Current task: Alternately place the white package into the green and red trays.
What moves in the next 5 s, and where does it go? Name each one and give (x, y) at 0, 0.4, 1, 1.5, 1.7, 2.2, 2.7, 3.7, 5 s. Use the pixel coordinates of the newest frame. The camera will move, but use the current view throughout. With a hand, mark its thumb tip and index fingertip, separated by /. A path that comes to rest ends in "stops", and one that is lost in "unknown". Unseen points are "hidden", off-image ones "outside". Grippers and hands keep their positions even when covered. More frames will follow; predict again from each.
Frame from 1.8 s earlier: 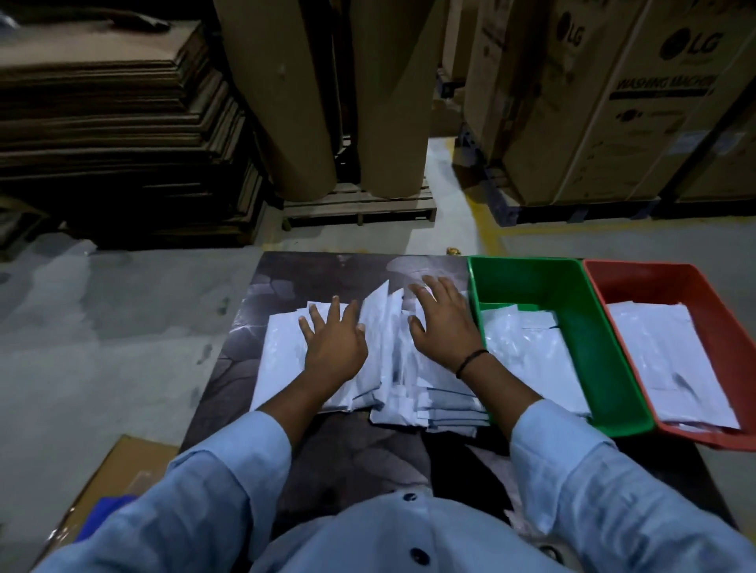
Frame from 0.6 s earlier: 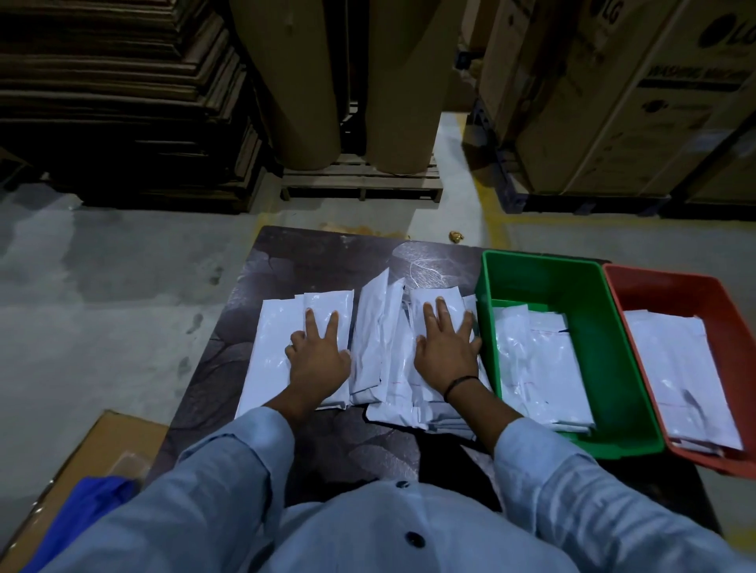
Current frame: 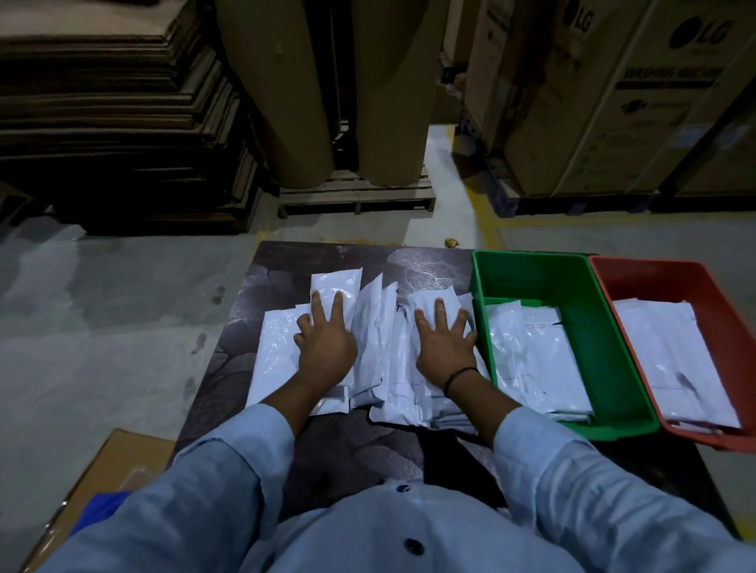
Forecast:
white plastic package: (334, 331) (355, 319) (416, 299) (484, 295) (494, 297) (505, 306) (531, 351) (511, 353) (520, 355)
white plastic package: (439, 348) (438, 338) (497, 295) (572, 317) (571, 351) (557, 358) stops
left hand: (345, 333)/(336, 294) (365, 317)/(357, 277) (427, 301)/(420, 261) (495, 302)/(488, 260) (504, 302)/(496, 263) (515, 310)/(506, 269) (547, 347)/(530, 304) (542, 362)/(520, 328) (375, 322)/(357, 300)
right hand: (427, 349)/(421, 309) (416, 332)/(427, 297) (476, 306)/(491, 263) (555, 316)/(574, 281) (539, 349)/(552, 317) (545, 366)/(544, 335) (601, 340)/(595, 316) (600, 349)/(592, 335) (470, 314)/(467, 291)

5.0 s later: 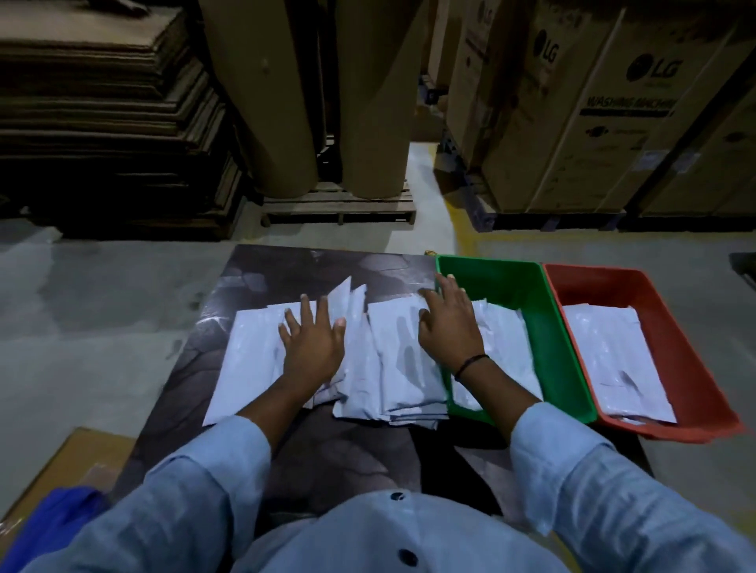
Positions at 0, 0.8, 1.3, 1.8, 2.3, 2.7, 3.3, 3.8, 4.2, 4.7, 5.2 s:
white plastic package: (240, 364) (255, 359) (261, 353) (275, 348) (287, 351) (283, 347) (337, 280) (484, 284) (561, 297) (558, 303) (603, 328)
white plastic package: (339, 331) (334, 335) (352, 335) (340, 341) (343, 337) (333, 335) (397, 265) (561, 286) (627, 349) stops
left hand: (339, 319)/(322, 298) (279, 378)/(248, 349) (279, 374)/(259, 343) (281, 364)/(267, 334) (308, 373)/(285, 341) (296, 367)/(276, 331) (361, 303)/(340, 268) (505, 308)/(484, 272) (590, 322)/(563, 286) (591, 324)/(562, 289) (640, 342)/(606, 306)
right hand: (428, 312)/(425, 291) (329, 355)/(326, 335) (333, 349)/(359, 337) (339, 359)/(331, 319) (340, 366)/(341, 335) (351, 362)/(329, 328) (416, 300)/(408, 260) (575, 318)/(569, 288) (628, 364)/(632, 334) (607, 360)/(609, 332) (654, 339)/(648, 317)

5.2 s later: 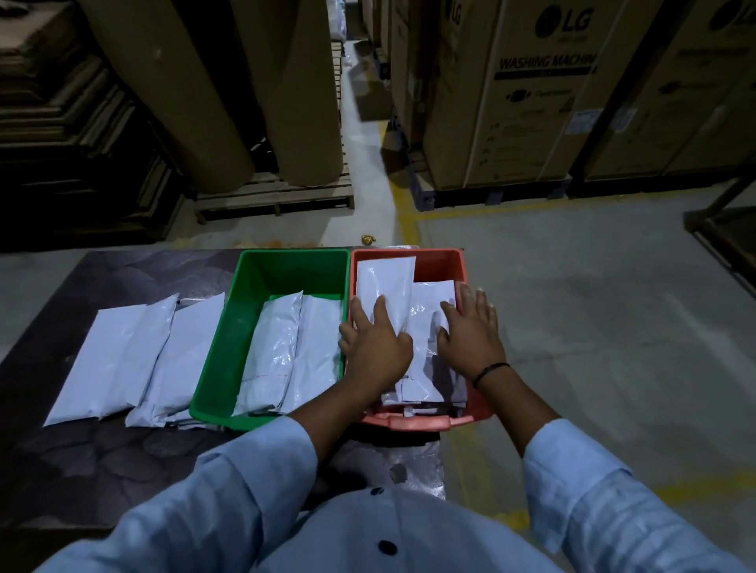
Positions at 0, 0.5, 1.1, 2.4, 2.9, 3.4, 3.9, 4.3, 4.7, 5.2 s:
white plastic package: (383, 317) (388, 340) (380, 340) (387, 334) stops
white plastic package: (142, 354) (142, 354) (142, 354) (142, 354) (142, 354) (134, 351) (142, 347) (119, 348) (94, 322) (150, 309)
white plastic package: (187, 354) (187, 354) (187, 354) (187, 354) (187, 354) (187, 354) (181, 352) (171, 352) (149, 313) (266, 317)
left hand: (404, 330)/(379, 294) (421, 360)/(407, 322) (415, 359)/(399, 323) (223, 326)/(220, 298) (113, 357)/(116, 335) (127, 362)/(119, 338) (154, 354)/(131, 323) (130, 350)/(109, 319) (111, 326)/(89, 292) (161, 323)/(150, 281)
right hand: (441, 323)/(445, 299) (443, 334)/(441, 307) (434, 331)/(430, 305) (297, 313)/(301, 288) (181, 338)/(188, 313) (151, 367)/(173, 333) (161, 381)/(187, 351) (160, 361)/(172, 330) (143, 316)/(153, 284) (247, 332)/(267, 304)

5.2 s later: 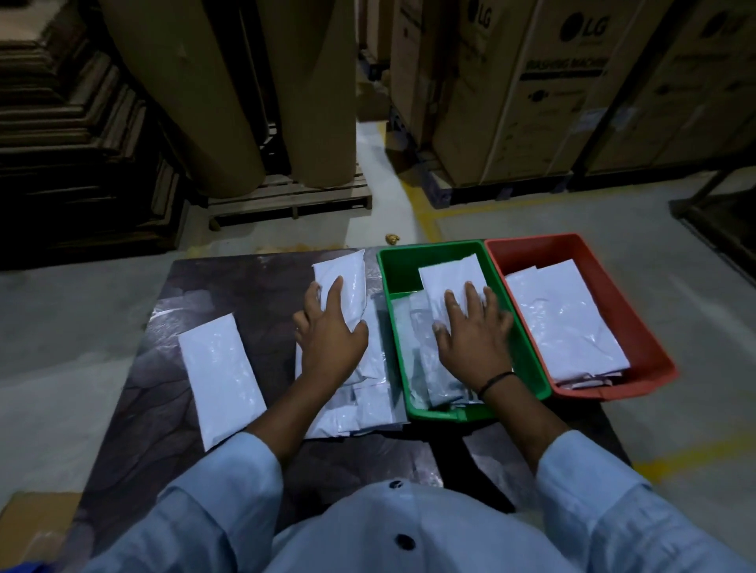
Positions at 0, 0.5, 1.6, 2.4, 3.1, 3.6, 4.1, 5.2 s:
white plastic package: (344, 310) (373, 307) (438, 334) (425, 340) stops
white plastic package: (458, 310) (461, 338) (473, 342) stops
white plastic package: hidden hidden (362, 352) (362, 352) (362, 352) (362, 352) (362, 352) (334, 369)
left hand: (359, 322)/(338, 281) (389, 317)/(366, 276) (457, 333)/(439, 300) (460, 330)/(430, 307) (441, 311)/(427, 282) (297, 336)/(280, 313) (260, 385)/(230, 357) (239, 388)/(222, 359)
right hand: (442, 325)/(450, 297) (451, 345)/(448, 310) (501, 321)/(495, 302) (501, 325)/(494, 312) (483, 319)/(479, 297) (376, 319)/(370, 298) (329, 361)/(349, 320) (317, 378)/(315, 345)

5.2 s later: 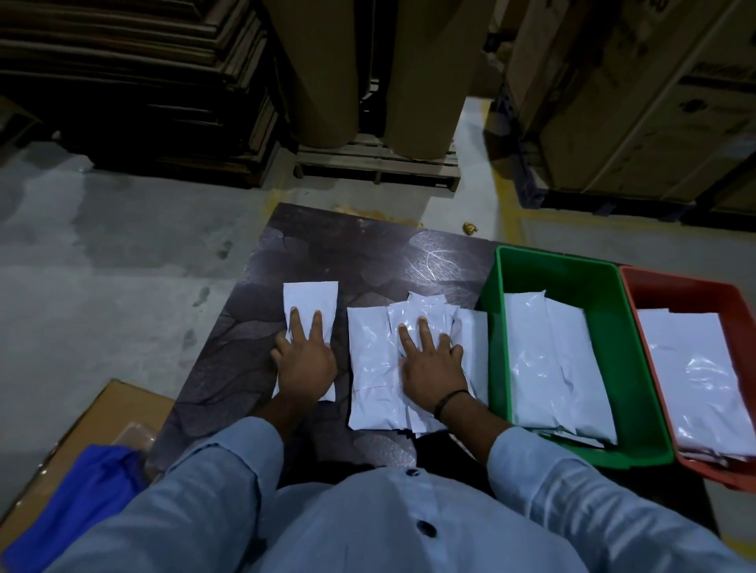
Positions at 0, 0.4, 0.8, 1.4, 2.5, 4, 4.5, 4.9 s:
white plastic package: (308, 339) (319, 306) (332, 303) (334, 305) (641, 326) (685, 383) (666, 368) (652, 372)
white plastic package: (423, 358) (426, 341) (430, 361) (424, 344) (752, 363) (717, 378) stops
left hand: (325, 348)/(314, 316) (338, 322)/(325, 286) (354, 319)/(340, 281) (355, 320)/(343, 281) (683, 349)/(676, 304) (729, 391)/(710, 349) (738, 381)/(692, 338) (728, 397)/(672, 350)
right hand: (404, 363)/(407, 328) (421, 344)/(412, 309) (407, 364)/(418, 322) (437, 353)/(409, 314) outside/(749, 340) (750, 394)/(746, 364) (747, 395)/(740, 369) (748, 398)/(740, 375)

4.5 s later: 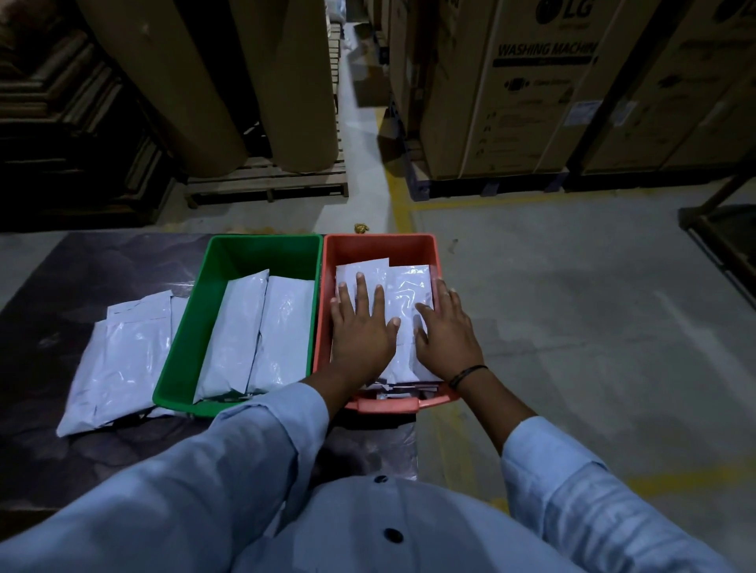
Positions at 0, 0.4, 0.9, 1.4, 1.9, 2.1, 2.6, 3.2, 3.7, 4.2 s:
white plastic package: (84, 378) (84, 378) (84, 378) (84, 378) (84, 378) (84, 378) (75, 374) (79, 370) (86, 366) (58, 348)
white plastic package: (135, 353) (135, 353) (135, 353) (135, 353) (135, 353) (135, 353) (122, 357) (142, 341) (172, 330) (146, 313)
left hand: (396, 317)/(375, 287) (401, 334)/(375, 302) (395, 325)/(370, 297) (343, 311)/(328, 283) (147, 316)/(145, 291) (103, 339)/(98, 315) (94, 373)/(88, 346) (70, 371)/(66, 341) (104, 360)/(84, 326) (82, 337)/(58, 303)
right hand: (420, 329)/(422, 308) (420, 332)/(420, 312) (411, 328)/(414, 309) (370, 309)/(377, 288) (217, 318)/(229, 293) (176, 332)/(181, 302) (111, 364)/(121, 334) (127, 369)/(130, 322) (139, 370)/(155, 325) (124, 348)/(127, 307)

